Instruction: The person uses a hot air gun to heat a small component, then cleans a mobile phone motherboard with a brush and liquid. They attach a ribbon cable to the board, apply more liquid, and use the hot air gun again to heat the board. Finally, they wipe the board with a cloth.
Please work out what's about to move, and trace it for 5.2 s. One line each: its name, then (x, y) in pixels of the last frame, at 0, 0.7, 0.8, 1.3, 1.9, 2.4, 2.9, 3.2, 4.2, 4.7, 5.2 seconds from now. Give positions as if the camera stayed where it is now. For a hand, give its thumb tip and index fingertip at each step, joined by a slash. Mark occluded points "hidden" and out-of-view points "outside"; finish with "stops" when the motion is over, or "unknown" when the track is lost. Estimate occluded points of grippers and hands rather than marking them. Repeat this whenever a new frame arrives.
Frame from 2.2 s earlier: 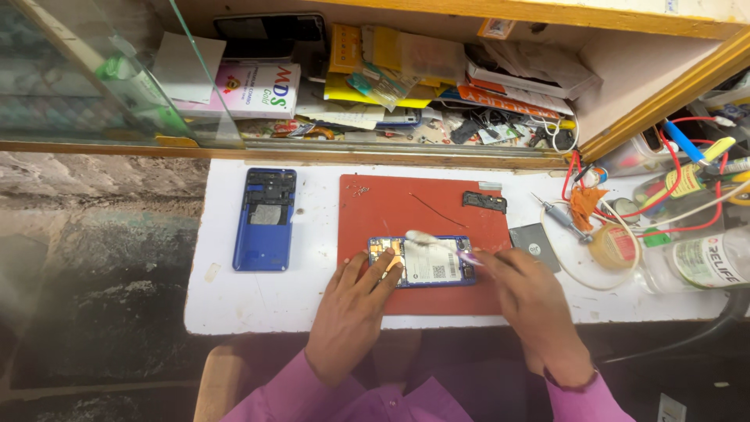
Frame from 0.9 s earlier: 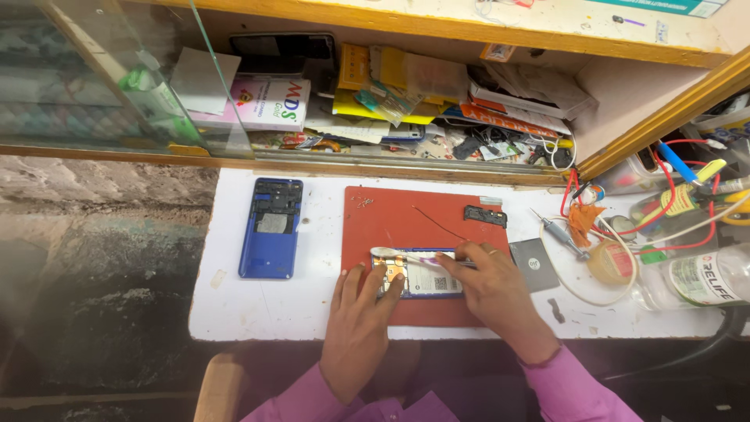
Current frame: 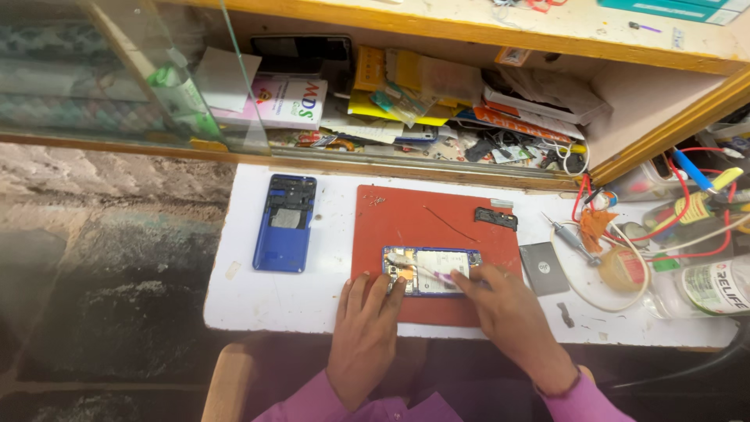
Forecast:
purple and white toothbrush: (442, 278) (661, 316) outside outside outside outside outside (735, 375) (449, 291) (413, 294) (422, 281)
left hand: (389, 313)/(398, 278) (384, 297)/(380, 276) (380, 294)/(378, 272) stops
right hand: (476, 296)/(453, 274) (633, 321)/(631, 299) outside outside outside outside outside outside (452, 323)/(444, 290) (434, 321)/(423, 290) (439, 314)/(429, 286)

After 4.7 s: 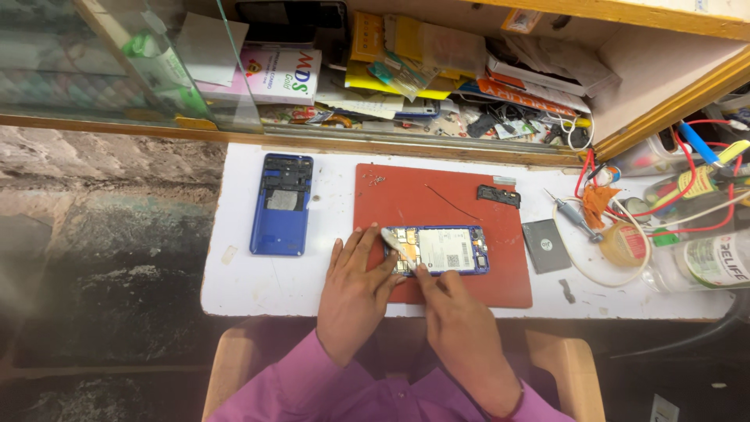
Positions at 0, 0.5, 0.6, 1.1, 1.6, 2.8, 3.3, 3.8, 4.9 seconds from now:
purple and white toothbrush: (417, 270) (426, 256) (428, 260) (427, 281) (424, 277) (422, 300) (432, 298) (419, 292) (438, 277)
left hand: (400, 277)/(397, 252) (399, 277)/(391, 261) (396, 276)/(392, 261) (390, 272)/(388, 258) stops
right hand: (439, 296)/(428, 265) (444, 290)/(434, 261) (443, 297)/(434, 265) (444, 310)/(433, 272) (452, 312)/(436, 275) (439, 344)/(433, 299) (439, 340)/(430, 296) (441, 334)/(434, 294) (452, 318)/(446, 277)

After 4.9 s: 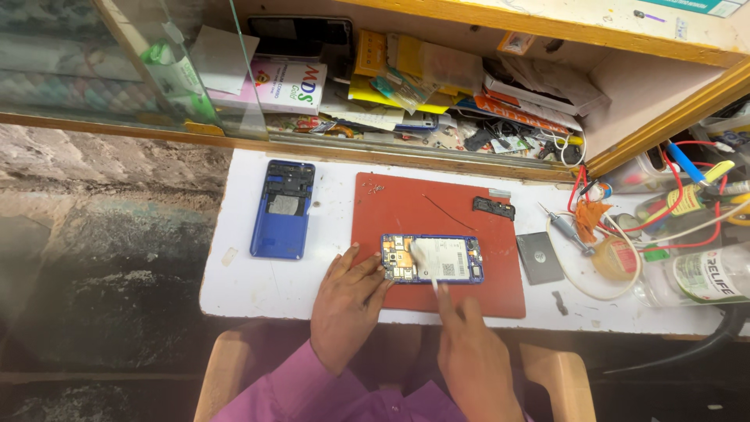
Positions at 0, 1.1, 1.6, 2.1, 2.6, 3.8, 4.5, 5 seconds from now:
purple and white toothbrush: (435, 284) (420, 300) (415, 299) (412, 279) (432, 286) (433, 267) (570, 250) (563, 248)
right hand: (448, 325)/(443, 285) (436, 340)/(424, 295) (430, 336)/(421, 292) (429, 322)/(421, 280) (445, 324)/(433, 284) (446, 302)/(442, 268) (577, 260)/(584, 254) (606, 270)/(611, 265)

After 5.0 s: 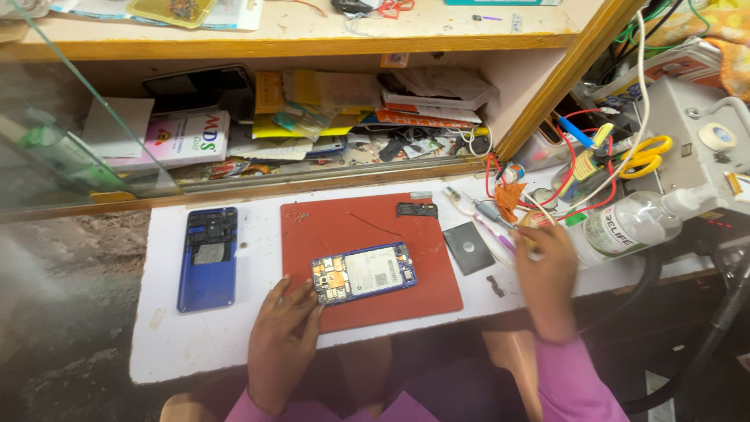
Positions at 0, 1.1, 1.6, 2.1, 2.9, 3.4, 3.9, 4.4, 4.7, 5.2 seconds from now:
black hot air gun with hose: hidden outside outside (577, 321) (416, 305) (408, 298) (402, 280) (430, 293) (429, 307) (418, 340)
left hand: (318, 308)/(316, 293) (301, 309)/(299, 296) (310, 314)/(309, 299) (325, 318)/(306, 288) (326, 315)/(307, 267) (318, 315)/(301, 263) (317, 315)/(303, 264) (319, 315)/(305, 264) (319, 317)/(305, 267) (324, 314)/(311, 259)
right hand: (522, 239)/(525, 233) outside/(731, 262) outside (623, 362)/(602, 317) (418, 325)/(408, 290) (400, 312)/(396, 280) (392, 290)/(392, 260) (421, 309)/(416, 281) (417, 324)/(415, 293) (402, 361)/(411, 323)

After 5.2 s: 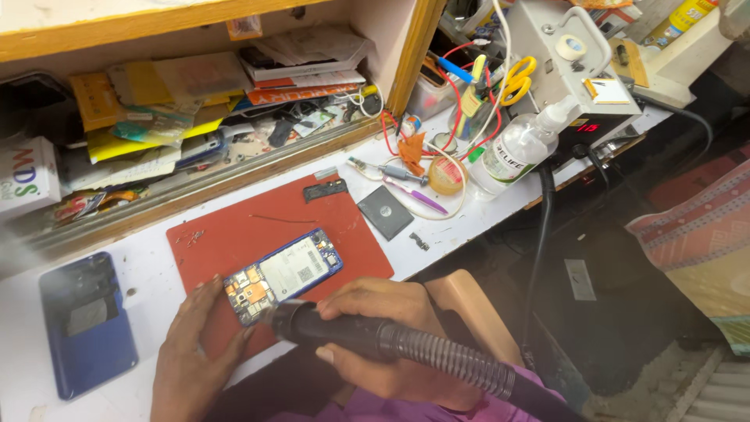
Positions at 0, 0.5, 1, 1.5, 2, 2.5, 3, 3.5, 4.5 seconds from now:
black hot air gun with hose: (336, 332) (336, 312) (300, 295) (315, 279) (311, 294) (305, 297) (309, 291) (331, 287) (316, 320)
left hand: (249, 332)/(214, 279) (247, 331)/(211, 282) (241, 334)/(204, 286) (242, 334)/(201, 286) (229, 339)/(197, 286) (215, 345)/(195, 284) stops
right hand: (325, 360)/(324, 318) (317, 336)/(314, 299) (300, 311)/(293, 279) (310, 290)/(303, 259) (315, 310)/(303, 282) (316, 310)/(307, 281) (311, 308)/(305, 277) (321, 304)/(316, 272) (325, 337)/(317, 301)

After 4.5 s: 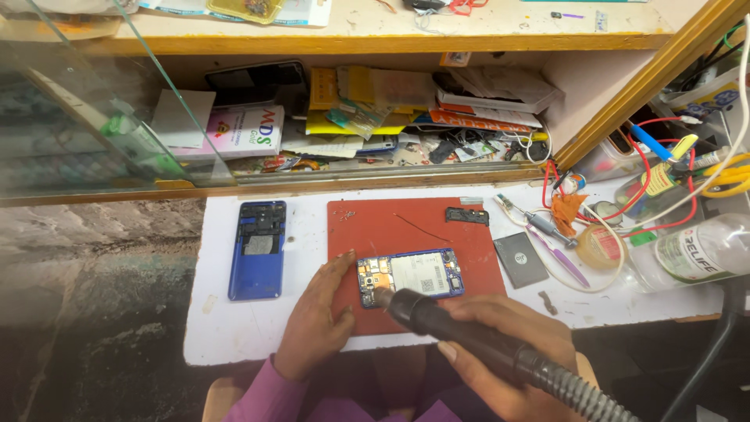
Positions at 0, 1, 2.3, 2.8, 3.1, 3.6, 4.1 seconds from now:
black hot air gun with hose: (457, 333) (457, 311) (451, 321) (477, 322) (461, 301) (459, 321) (467, 341)
left hand: (345, 312)/(349, 256) (344, 313)/(349, 255) (344, 313)/(348, 254) (342, 313)/(347, 252) (343, 313)/(348, 252) (343, 312)/(347, 251) (275, 273)/(332, 238)
right hand: (459, 352)/(464, 317) (447, 321)/(454, 292) (443, 332)/(447, 301) (467, 331)/(470, 301) (457, 314)/(462, 286) (454, 333)/(457, 305) (474, 362)/(472, 325)

